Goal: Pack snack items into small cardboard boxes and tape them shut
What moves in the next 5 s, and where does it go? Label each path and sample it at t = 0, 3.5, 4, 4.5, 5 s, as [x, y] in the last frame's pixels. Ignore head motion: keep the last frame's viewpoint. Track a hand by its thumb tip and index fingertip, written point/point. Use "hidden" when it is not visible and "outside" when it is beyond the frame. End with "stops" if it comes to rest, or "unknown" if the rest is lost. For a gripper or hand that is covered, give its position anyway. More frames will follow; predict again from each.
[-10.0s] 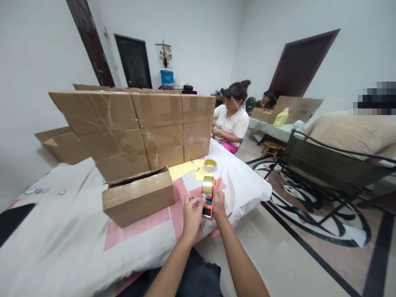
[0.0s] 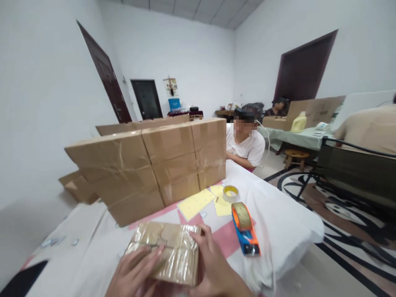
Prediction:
small taped cardboard box: [166, 252] [242, 170] stops
right hand: [190, 294]/[189, 236] [244, 177]/[258, 168] [169, 220]/[169, 213] [62, 220]/[66, 205] [78, 181]/[82, 175]

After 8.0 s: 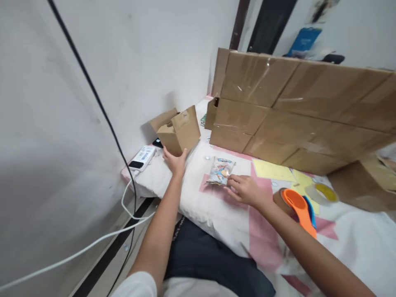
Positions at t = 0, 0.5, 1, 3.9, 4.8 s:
small cardboard box with flaps: [178, 132] [183, 133] [195, 141] [238, 202] [233, 197]
white and green snack bag: [220, 172] [217, 172] [243, 160] [252, 208] hidden
left hand: [185, 150]/[164, 146] [188, 153]/[168, 145] [197, 170]/[175, 157] unknown
right hand: [227, 185]/[228, 186] [218, 168]/[222, 166] [259, 161]/[256, 156] [284, 218]/[271, 205] [287, 202]/[279, 187]

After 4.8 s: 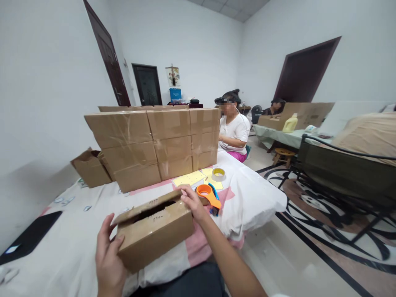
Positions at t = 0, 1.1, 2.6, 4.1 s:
orange and blue tape dispenser: [209, 197] [209, 197] [202, 198] [201, 201]
small cardboard box with flaps: [153, 229] [153, 227] hidden [151, 207]
left hand: [122, 229]/[110, 215] [117, 254]/[127, 228] unknown
right hand: [180, 197]/[176, 191] [188, 200]/[177, 198] [201, 188]/[200, 190] [200, 193]/[200, 194]

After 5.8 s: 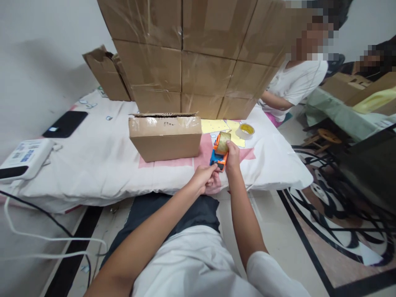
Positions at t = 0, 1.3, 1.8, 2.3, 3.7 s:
orange and blue tape dispenser: [220, 151] hidden [224, 153] hidden [245, 148]
left hand: [219, 162]/[220, 170] [219, 180]/[221, 187] [217, 190]/[218, 198] [208, 187]/[203, 198] [190, 193]/[192, 202]

